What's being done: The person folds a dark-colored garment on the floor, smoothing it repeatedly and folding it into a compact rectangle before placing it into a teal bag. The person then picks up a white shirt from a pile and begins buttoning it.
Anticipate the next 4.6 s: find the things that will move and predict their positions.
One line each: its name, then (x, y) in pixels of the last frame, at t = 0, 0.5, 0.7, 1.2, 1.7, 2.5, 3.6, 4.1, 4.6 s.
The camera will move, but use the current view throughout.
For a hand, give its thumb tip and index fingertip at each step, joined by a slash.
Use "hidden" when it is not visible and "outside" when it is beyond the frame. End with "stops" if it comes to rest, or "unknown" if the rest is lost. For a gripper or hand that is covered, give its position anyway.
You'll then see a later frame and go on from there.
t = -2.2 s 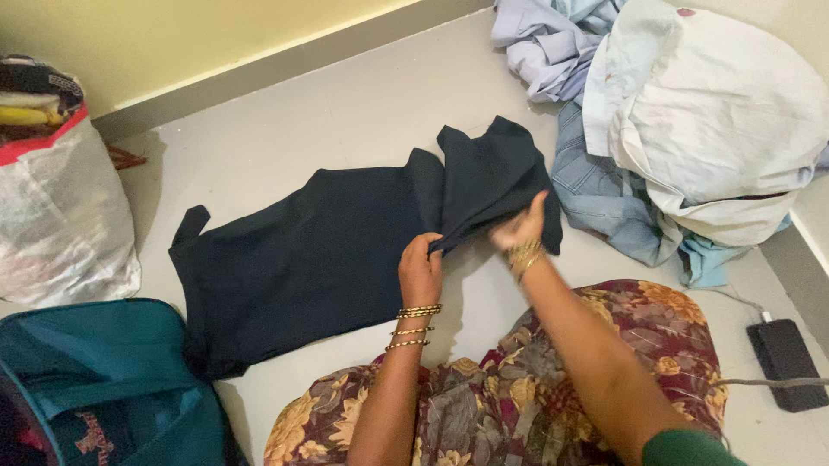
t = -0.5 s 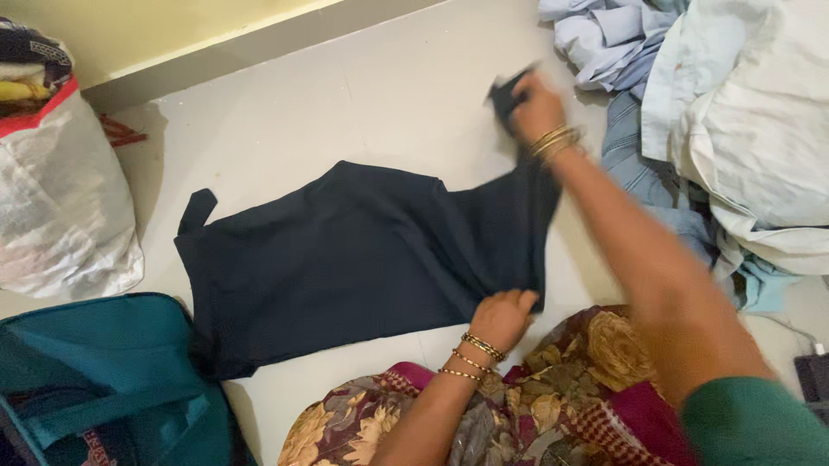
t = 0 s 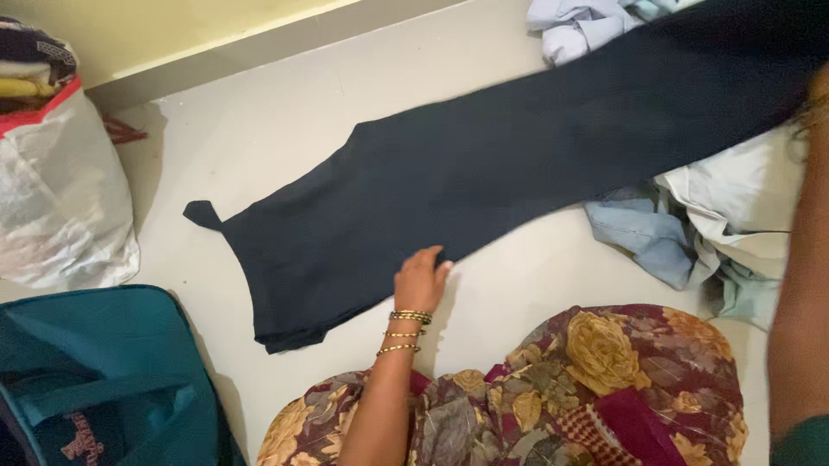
dark navy trousers: (505, 158) (500, 167) (503, 183) (477, 186) (477, 186) (477, 186) (477, 186) (477, 186) (471, 193)
left hand: (448, 263)/(434, 244) (369, 265)/(332, 252) (370, 266)/(336, 248) (371, 233)/(351, 212) (321, 232)/(304, 217) (332, 200)/(314, 181) (306, 255)/(279, 240) (406, 251)/(384, 229) (319, 271)/(294, 254)
right hand: (671, 32)/(660, 12) (563, 219)/(554, 205) (582, 226)/(576, 223) (355, 254)/(348, 223) (432, 176)/(445, 148) (315, 229)/(309, 203) (378, 224)/(377, 196) (399, 266)/(390, 241) (393, 276)/(395, 244)

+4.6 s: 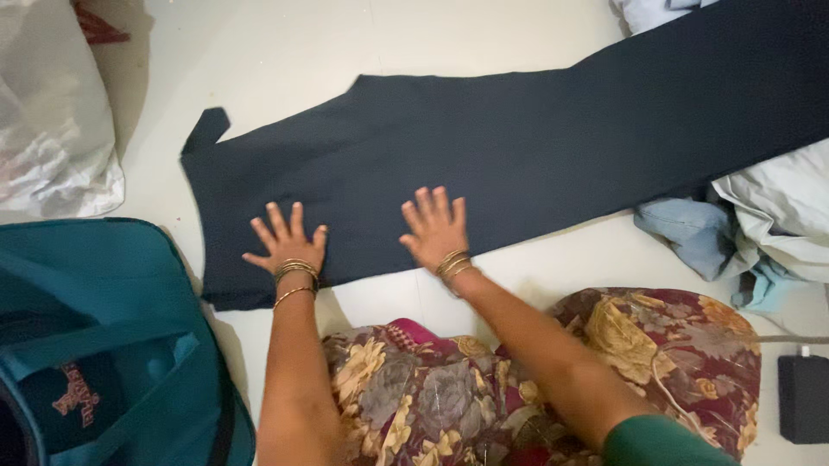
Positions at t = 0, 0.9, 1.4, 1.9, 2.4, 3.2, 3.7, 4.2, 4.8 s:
dark navy trousers: (499, 158) (490, 179) (490, 179) (490, 179) (490, 179) (467, 181) (434, 194) stops
left hand: (325, 227)/(297, 204) (405, 171)/(387, 145) (404, 131)/(386, 108) (393, 150)/(370, 121) (478, 221)/(461, 186) (383, 243)/(389, 235) (443, 216)/(426, 182) (491, 184)/(472, 152) (457, 165)/(439, 134)
right hand: (404, 239)/(409, 205) (404, 176)/(397, 149) (389, 153)/(383, 126) (533, 126)/(548, 95) (490, 216)/(490, 186) (476, 232)/(481, 202) (458, 234)/(460, 201) (463, 189)/(468, 152) (607, 144)/(630, 114)

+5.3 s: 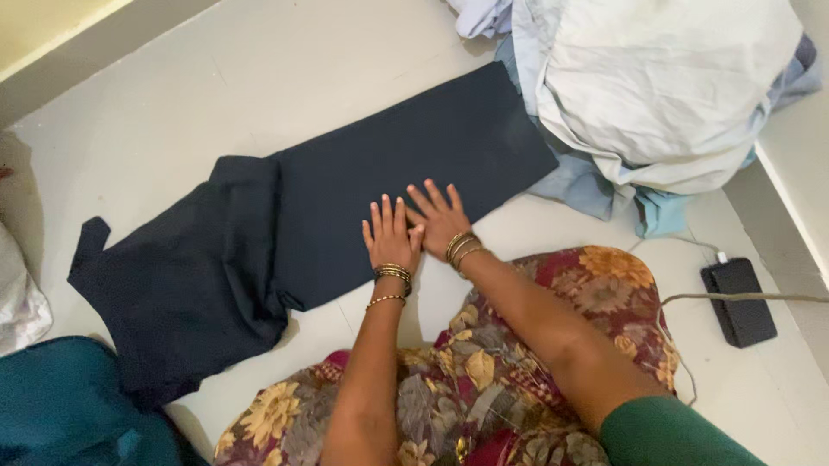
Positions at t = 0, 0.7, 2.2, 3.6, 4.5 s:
dark navy trousers: (317, 223) (317, 223) (328, 230) (300, 245) (286, 248)
left hand: (421, 224)/(397, 198) (408, 233)/(378, 210) (357, 227)/(327, 207) (277, 256)/(311, 239) (335, 244)/(315, 216)
right hand: (411, 228)/(402, 201) (415, 233)/(409, 202) (511, 151)/(529, 114) (310, 265)/(299, 224) (447, 210)/(452, 181)

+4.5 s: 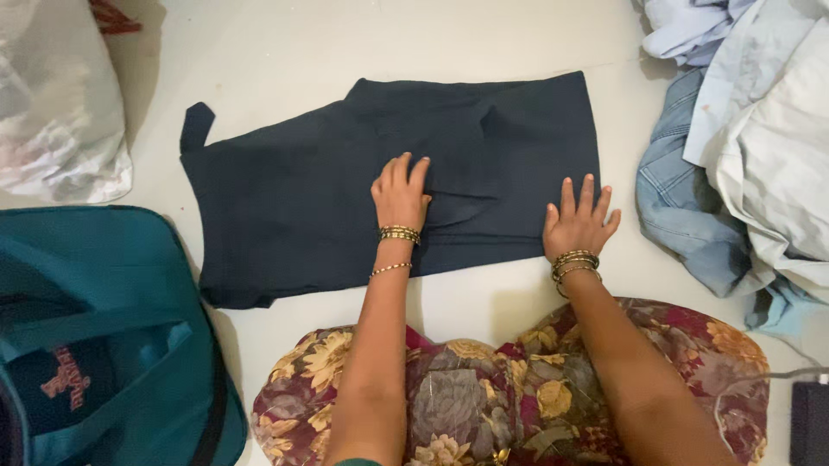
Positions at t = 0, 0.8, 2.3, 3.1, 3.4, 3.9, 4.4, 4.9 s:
left hand: (425, 198)/(421, 162) (444, 226)/(429, 212) (411, 153)/(393, 114) (398, 198)/(385, 208) (407, 226)/(393, 225) (406, 236)/(392, 227) (416, 231)/(402, 226) (412, 224)/(396, 221)
right hand: (551, 207)/(568, 181) (555, 207)/(573, 180) (555, 208)/(573, 180) (542, 227)/(549, 213) (575, 220)/(576, 211) (586, 216)/(581, 212) stops

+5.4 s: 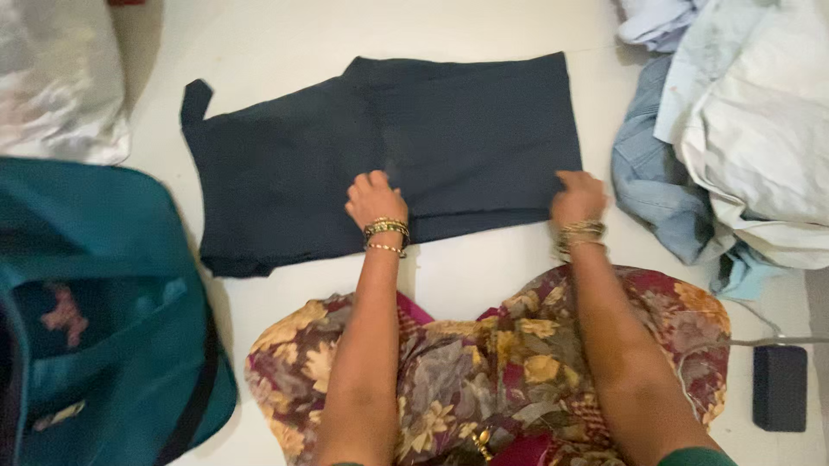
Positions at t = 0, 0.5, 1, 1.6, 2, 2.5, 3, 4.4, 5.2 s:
left hand: (403, 195)/(387, 181) (427, 183)/(405, 158) (454, 174)/(441, 145) (457, 134)/(442, 107) (448, 131)/(433, 104) (460, 165)/(440, 135) (431, 192)/(410, 165) (456, 173)/(444, 144) (425, 174)/(402, 141)
right hand: (564, 191)/(558, 171) (512, 184)/(527, 155) (472, 169)/(477, 140) (436, 149)/(435, 119) (509, 101)/(526, 73) (491, 159)/(507, 129) (537, 177)/(552, 148) (460, 177)/(464, 153) (570, 144)/(591, 124)

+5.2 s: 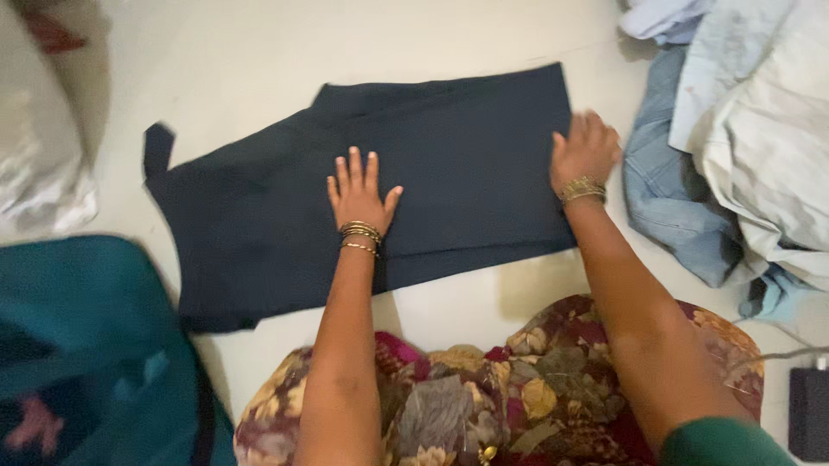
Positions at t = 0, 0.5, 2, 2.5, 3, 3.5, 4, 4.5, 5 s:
dark navy trousers: (369, 197) (375, 176) (478, 181) (478, 181) (478, 181) (478, 181) (478, 181) (495, 192) (494, 181)
left hand: (399, 189)/(370, 154) (394, 210)/(365, 179) (355, 196)/(327, 170) (357, 166)/(330, 140) (311, 187)/(275, 162) (345, 237)/(309, 213) (397, 271)/(368, 240) (408, 280)/(398, 265) (378, 227)/(378, 231)
right hand: (555, 138)/(575, 115) (557, 176)/(579, 169) (363, 207)/(359, 171) (335, 190)/(325, 151) (408, 127)/(423, 86) (396, 233)/(393, 196) (428, 274)/(426, 248) (460, 193)/(460, 180) (536, 146)/(537, 121)

